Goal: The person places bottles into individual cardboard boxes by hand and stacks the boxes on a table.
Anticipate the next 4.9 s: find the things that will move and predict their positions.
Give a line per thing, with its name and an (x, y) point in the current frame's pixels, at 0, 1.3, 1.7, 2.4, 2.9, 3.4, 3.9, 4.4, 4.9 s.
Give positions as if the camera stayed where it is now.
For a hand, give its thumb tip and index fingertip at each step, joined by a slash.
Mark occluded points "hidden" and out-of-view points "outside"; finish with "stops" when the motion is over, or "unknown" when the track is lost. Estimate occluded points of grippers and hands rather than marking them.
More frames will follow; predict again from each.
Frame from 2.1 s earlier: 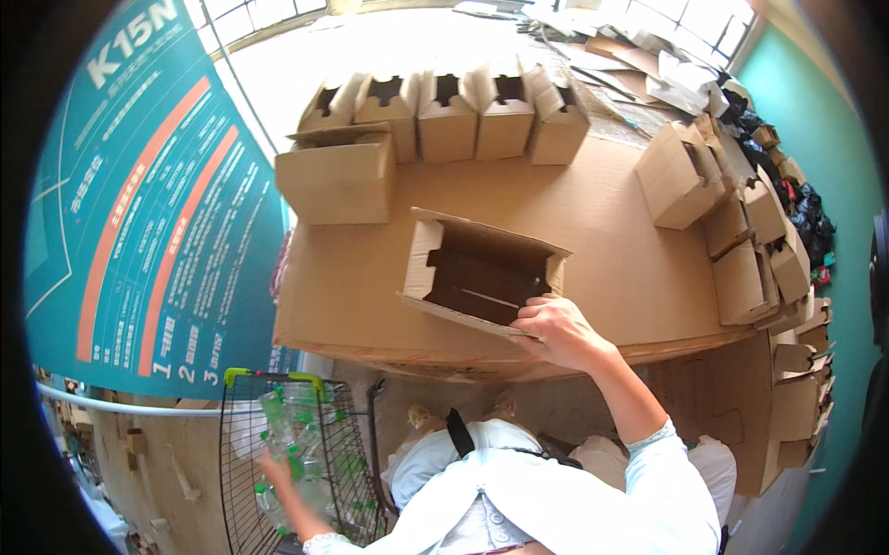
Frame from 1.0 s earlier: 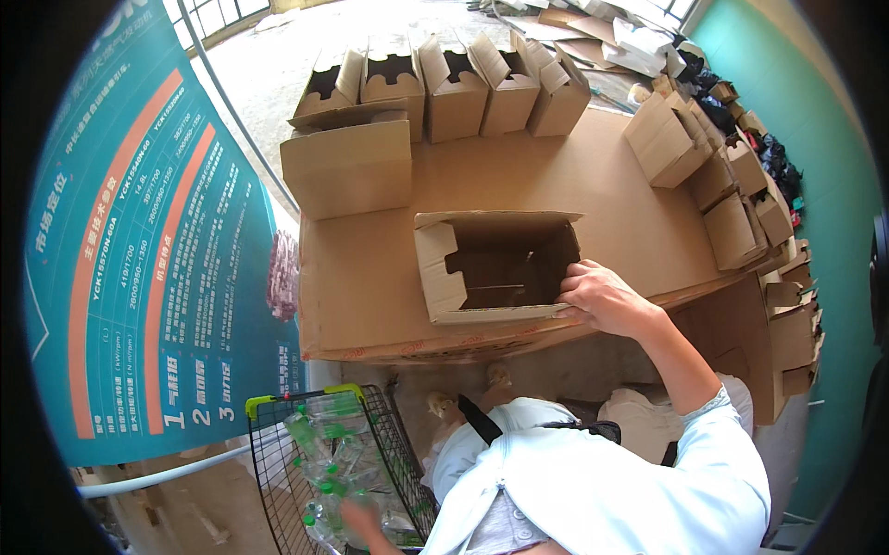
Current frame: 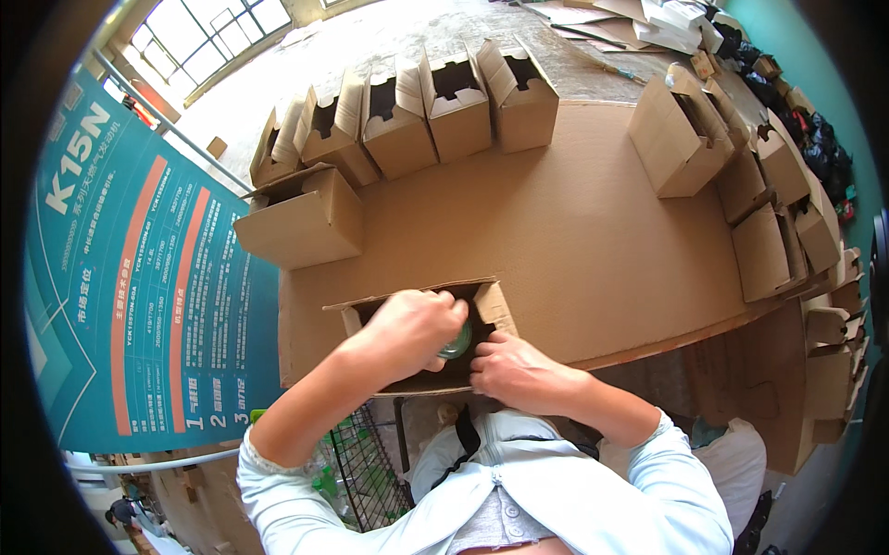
brown cardboard box: (421, 337) (344, 344) (370, 330) (368, 333) (344, 348) (416, 340) (419, 334) (384, 339) (371, 342)
clear bottle with green cap: (450, 337) (436, 319) stops
clear bottle with green cap: hidden (316, 446) (318, 439) (332, 434) (274, 456) (418, 279) (455, 338) (438, 345) (417, 355)
left hand: (435, 352)/(447, 319) (343, 463)/(334, 457) (338, 454)/(324, 445) (346, 439)/(340, 437) (259, 456)/(269, 440) (427, 329)/(414, 266) (435, 353)/(443, 331) (380, 348)/(349, 305) (381, 383)/(365, 329)
right hand: (488, 388)/(490, 386) (495, 356)/(498, 344) (512, 361)/(515, 351) (514, 366)/(513, 359) (495, 360)/(491, 344) (501, 362)/(507, 352) (490, 367)/(485, 350) (492, 350)/(498, 332) (514, 377)/(500, 365)

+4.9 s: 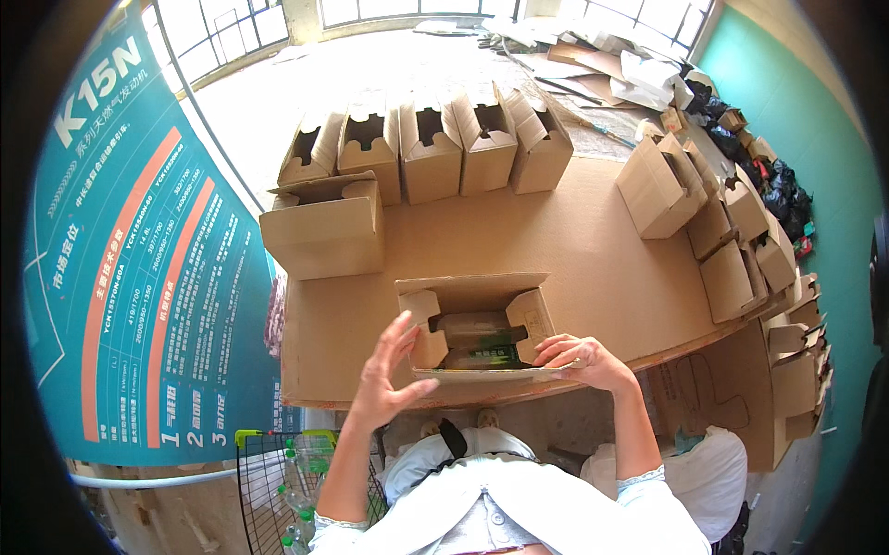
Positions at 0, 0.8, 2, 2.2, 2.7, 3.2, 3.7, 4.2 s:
brown cardboard box: (475, 330) (477, 325) (467, 235) (462, 213) (451, 209) (462, 211) stops
brown cardboard box: (660, 187) (660, 187) (660, 187) (660, 187) (660, 187) (660, 187) (655, 192) (571, 261)
left hand: (442, 385)/(424, 332) (441, 360)/(434, 314) (421, 271)/(441, 206) (415, 247)/(431, 185) (410, 243)/(416, 179) (419, 285)/(425, 238) (401, 438)/(386, 425) (325, 497)/(319, 498)
right hand: (551, 380)/(541, 369) (510, 368)/(512, 318) (508, 269)/(494, 224) (496, 245)/(482, 198) (486, 228)/(481, 198) (649, 214)/(652, 192) (649, 195)/(656, 186) (605, 287)/(608, 281)

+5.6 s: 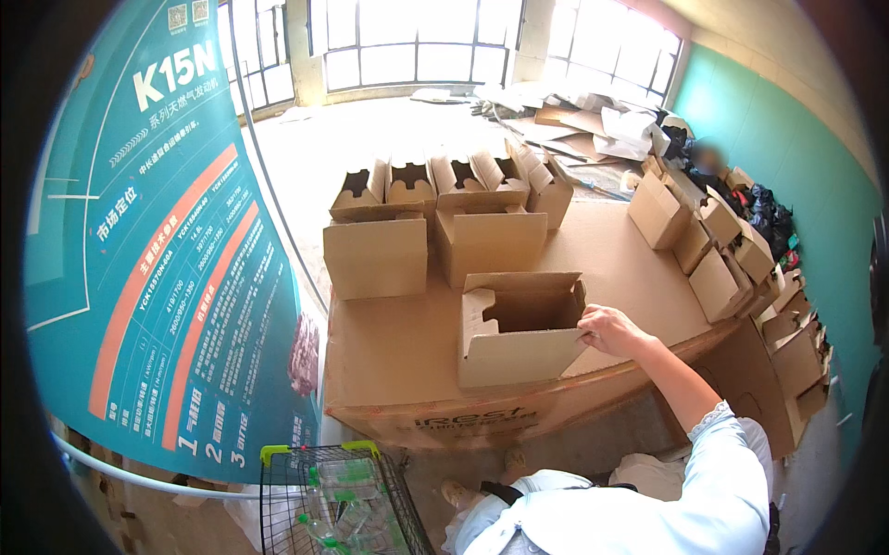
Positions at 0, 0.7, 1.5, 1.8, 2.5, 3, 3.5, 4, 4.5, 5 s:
clear bottle with green cap: hidden outside (535, 317) (532, 339) (499, 346) stops
clear bottle with green cap: hidden hidden hidden hidden hidden hidden outside (362, 552) (294, 540) (542, 273)
left hand: (346, 510)/(340, 507) outside (550, 335)/(532, 306) (535, 356)/(538, 335) (495, 344)/(491, 341) (318, 520)/(317, 524) (407, 546)/(387, 538) (403, 542)/(377, 534) (293, 533)/(261, 542) (544, 301)/(518, 254)

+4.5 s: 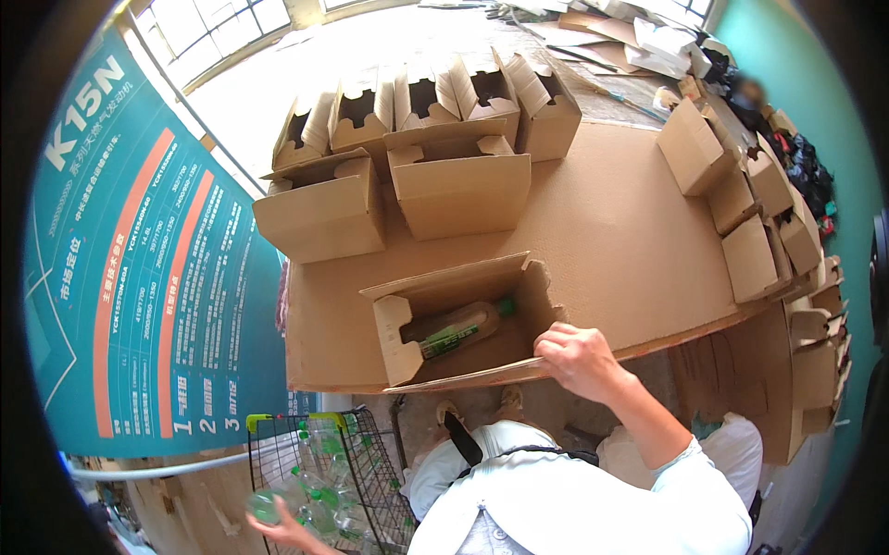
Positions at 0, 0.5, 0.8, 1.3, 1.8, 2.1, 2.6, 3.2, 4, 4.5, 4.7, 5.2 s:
brown cardboard box: (463, 323) (478, 321) (468, 319) (474, 319) (458, 328) (462, 328) (473, 329) (325, 275) (310, 269) stops
small brown cardboard box: (756, 259) (756, 259) (756, 259) (756, 259) (756, 259) (756, 259) (756, 259) (756, 259) (756, 259) (730, 257) (678, 251) (517, 315)
clear bottle with green cap: (275, 505) (475, 292) (471, 345) (500, 346) hidden hidden hidden hidden hidden hidden hidden hidden
left hand: (274, 499)/(248, 509) (480, 328)/(444, 254) (483, 360)/(487, 328) (418, 360)/(398, 318) (416, 346)/(376, 284) (442, 374)/(419, 305) (420, 379)/(433, 303) (281, 320)/(288, 246) (283, 311)/(262, 268) (320, 333)/(297, 294) (346, 360)/(327, 330) (316, 487)/(305, 484)
right hand: (539, 360)/(547, 357) (550, 360)/(553, 353) (541, 364)/(546, 358) (548, 360)/(560, 309) (514, 307)/(521, 243) (501, 346)/(506, 294) (521, 362)/(544, 291) (367, 298)/(388, 236) (708, 251)/(720, 237) (722, 279)/(728, 275) (686, 285)/(690, 286) (554, 352)/(557, 345)

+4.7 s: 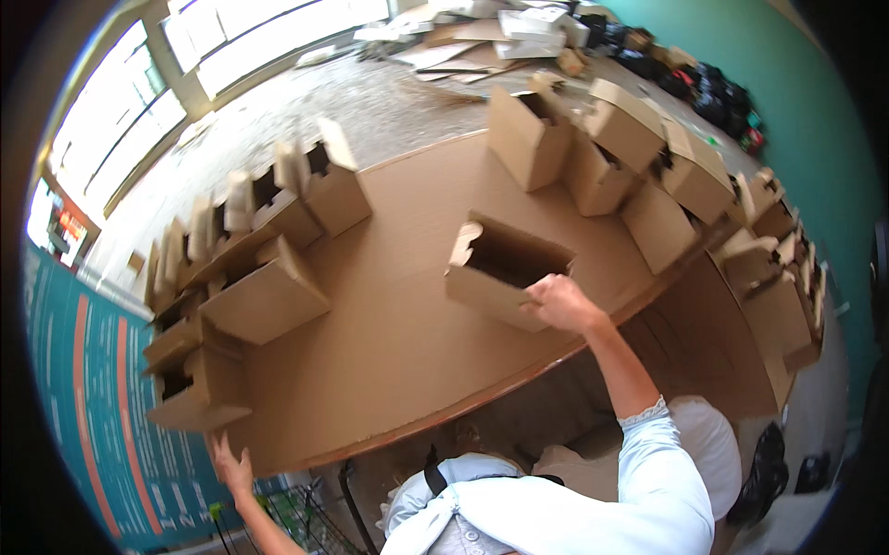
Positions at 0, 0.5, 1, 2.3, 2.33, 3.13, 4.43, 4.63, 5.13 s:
small brown cardboard box: (507, 272) (320, 404) (307, 409) (311, 415) (314, 413) (307, 405) (303, 413) (294, 419) (307, 419)
clear bottle with green cap: hidden hidden outside (215, 531) (215, 514) (329, 403) (316, 411) hidden hidden
left hand: (244, 453)/(224, 433) outside outside outside/(197, 549) (195, 550)/(192, 531) (323, 400)/(304, 390) (292, 450)/(274, 423) (304, 429)/(260, 398) (313, 433)/(291, 394)
right hand: (524, 309)/(535, 305) (362, 430)/(366, 421) (353, 427)/(361, 422) (364, 428)/(360, 425) (366, 429)/(362, 426) (356, 437)/(360, 436) (359, 426)/(343, 397) (341, 397)/(313, 358) (364, 429)/(319, 380)

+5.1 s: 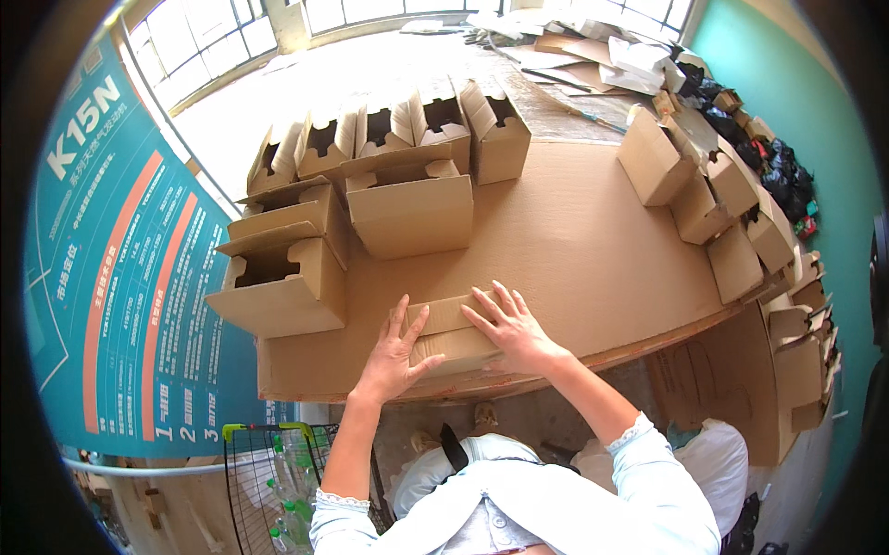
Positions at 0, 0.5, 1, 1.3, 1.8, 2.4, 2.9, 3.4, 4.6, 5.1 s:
small brown cardboard box: (453, 336) (496, 317) (572, 188) (545, 141) (545, 132) stops
brown cardboard box: (654, 157) (654, 157) (654, 157) (654, 157) (672, 157) (631, 178) (469, 301) (405, 346) (394, 343) (415, 349)
clear bottle with green cap: hidden hidden hidden hidden hidden hidden hidden (334, 525) (209, 493) (446, 352)
left hand: (436, 357)/(427, 310) (412, 381)/(403, 343) (473, 368)/(466, 337) (475, 370)/(470, 340) (468, 368)/(463, 336) (475, 361)/(470, 331) (381, 414)/(377, 395) (345, 535)/(323, 531) (204, 526)/(185, 514) (427, 377)/(440, 333)
right hand: (488, 364)/(465, 303) (533, 350)/(523, 286) (564, 203)/(594, 179) (531, 157)/(557, 137) (629, 127)/(650, 112) (633, 196)/(641, 194) (521, 353)/(525, 351) (473, 379)/(473, 373) (460, 376)/(462, 374) (488, 378)/(491, 376)

